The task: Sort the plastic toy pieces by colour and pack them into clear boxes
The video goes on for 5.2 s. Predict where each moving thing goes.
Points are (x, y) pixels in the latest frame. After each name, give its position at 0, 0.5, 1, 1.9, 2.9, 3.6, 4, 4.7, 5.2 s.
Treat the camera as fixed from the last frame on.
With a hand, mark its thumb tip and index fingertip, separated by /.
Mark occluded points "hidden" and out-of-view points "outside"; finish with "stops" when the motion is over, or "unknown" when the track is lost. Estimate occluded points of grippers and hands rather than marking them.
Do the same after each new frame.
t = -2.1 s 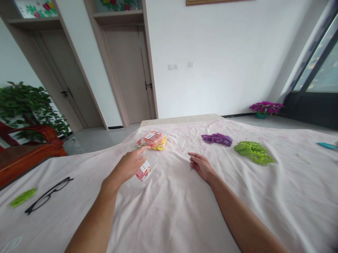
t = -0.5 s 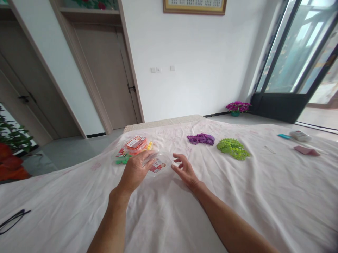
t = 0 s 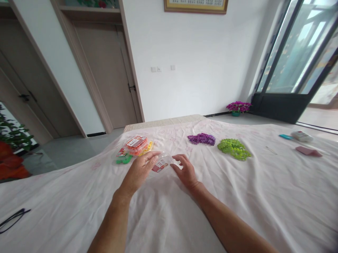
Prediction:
clear plastic container: (161, 165) (158, 166) (159, 168) (161, 169) (158, 174) (158, 174) (158, 174) (135, 180) (119, 185)
clear rectangular plastic box: (161, 162) (158, 162) (158, 163) (159, 165) (157, 141) (186, 163) (195, 165) (191, 172) (184, 174)
clear plastic lid: hidden hidden hidden hidden (157, 135) (187, 160) (196, 156) (190, 166) (184, 167)
left hand: (158, 155)/(162, 151) (153, 152)/(157, 148) (143, 159)/(149, 156) (148, 177)/(157, 167) (143, 148)/(146, 148) (165, 161)/(175, 157) (140, 161)/(138, 156) unknown
right hand: (173, 164)/(172, 158) (172, 164)/(168, 159) (174, 162)/(170, 157) (173, 162)/(171, 160) (178, 158)/(175, 153) (187, 155)/(183, 147) (196, 157)/(195, 150) (193, 159)/(193, 151) (190, 160)/(190, 151)

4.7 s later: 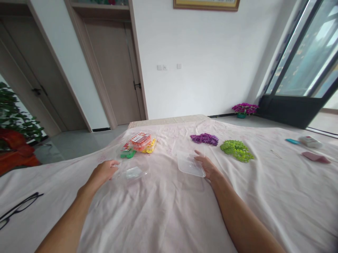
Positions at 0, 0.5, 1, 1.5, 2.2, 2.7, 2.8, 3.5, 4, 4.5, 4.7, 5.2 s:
clear plastic container: (139, 173) (124, 176) stops
clear rectangular plastic box: (192, 170) (186, 171) (184, 180) (174, 180) (171, 176) (169, 174) (169, 174) (169, 174) (169, 174) (169, 174) (169, 174) (166, 170)
clear plastic lid: (192, 164) (186, 165) (186, 175) (176, 174) (212, 153) (228, 143) (231, 142) (222, 147) (221, 153) (231, 159) (219, 162) (213, 142)
pile of lime green toy pieces: (237, 150) (237, 150) (237, 150) (237, 150) (237, 150) (236, 150) (236, 150) (220, 163) (220, 163) (214, 169) (208, 168) (197, 170)
right hand: (194, 158)/(195, 150) (192, 158)/(192, 150) (186, 162)/(185, 152) (184, 174)/(182, 173) unknown

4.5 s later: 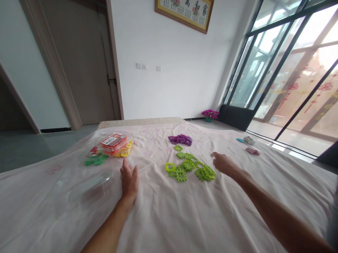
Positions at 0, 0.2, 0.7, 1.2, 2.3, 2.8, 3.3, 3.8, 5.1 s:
clear rectangular plastic box: (147, 177) (147, 177) (143, 173) (138, 173) (139, 170) (138, 172) (138, 173) (139, 172) (148, 177)
clear plastic lid: (203, 156) (194, 160) (189, 142) (180, 147) (179, 151) (195, 158) stops
pile of lime green toy pieces: (190, 167) (185, 167) (175, 170) (174, 169) (173, 169) (171, 181) (167, 177) (169, 167) (172, 159)
left hand: (136, 165)/(125, 158) (138, 165)/(130, 157) (147, 169)/(146, 162) (141, 167)/(142, 165) (149, 169)/(146, 158) (149, 171)/(144, 162) (143, 168)/(146, 165) (142, 168)/(147, 163) (142, 189)/(138, 161)
right hand: (216, 161)/(211, 156) (206, 165)/(200, 160) (199, 148)/(194, 143) (190, 149)/(183, 148) (191, 152)/(182, 150) (195, 156)/(192, 149) (166, 184)/(161, 171) (159, 198)/(152, 182) (156, 163)/(154, 155)

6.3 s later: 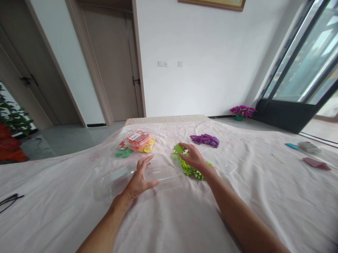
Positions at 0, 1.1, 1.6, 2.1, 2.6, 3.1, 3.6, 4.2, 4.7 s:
solid lime green toy piece: (179, 149) (152, 171) stops
lime green square frame piece: hidden hidden hidden (175, 152) (164, 165) (166, 169) stops
right hand: (181, 155)/(178, 144) (170, 166)/(162, 166) (189, 169)/(182, 157) (176, 156)/(172, 146) (167, 171)/(163, 162) (173, 167)/(168, 170) (192, 154)/(186, 152) (205, 162)/(200, 160) (194, 150)/(189, 150)

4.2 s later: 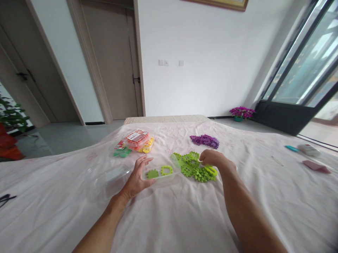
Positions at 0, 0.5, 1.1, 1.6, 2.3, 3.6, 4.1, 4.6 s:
clear rectangular plastic box: (160, 171) (160, 171) (160, 171) (161, 171) (167, 174) (160, 172) stops
lime green square frame piece: hidden hidden (180, 161) (182, 149) (160, 176) (151, 173) stops
left hand: (155, 179)/(152, 159) (155, 179)/(152, 159) (155, 178)/(152, 159) (157, 181)/(154, 160) (164, 186)/(158, 158) (154, 179)/(152, 159) (157, 176)/(155, 159) (158, 177)/(154, 158)
right hand: (205, 164)/(200, 161) (194, 151)/(189, 151) (180, 168)/(177, 161) (181, 154)/(179, 144) (162, 181)/(156, 172) (180, 153)/(181, 158) (179, 156)/(179, 155) (176, 154)/(178, 151)

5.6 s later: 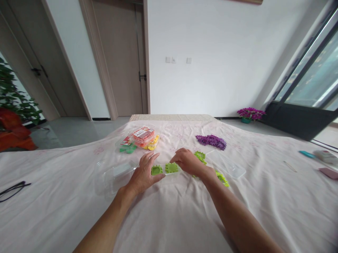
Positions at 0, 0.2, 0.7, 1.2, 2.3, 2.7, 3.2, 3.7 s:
solid lime green toy piece: hidden hidden (183, 163) (176, 151) (163, 174) (159, 171) stops
perforated lime green toy piece: hidden hidden hidden hidden hidden (193, 157) (191, 151) (176, 163)
left hand: (164, 175)/(160, 155) (163, 174)/(159, 155) (163, 174)/(159, 155) (162, 179)/(157, 151) (166, 181)/(163, 153) (161, 177)/(161, 153) stops
right hand: (179, 160)/(171, 161) (189, 155)/(182, 151) (184, 166)/(183, 162) (177, 159)/(174, 147) (168, 168)/(163, 167) (198, 155)/(191, 149) (194, 151)/(190, 148) (179, 159)/(171, 158)

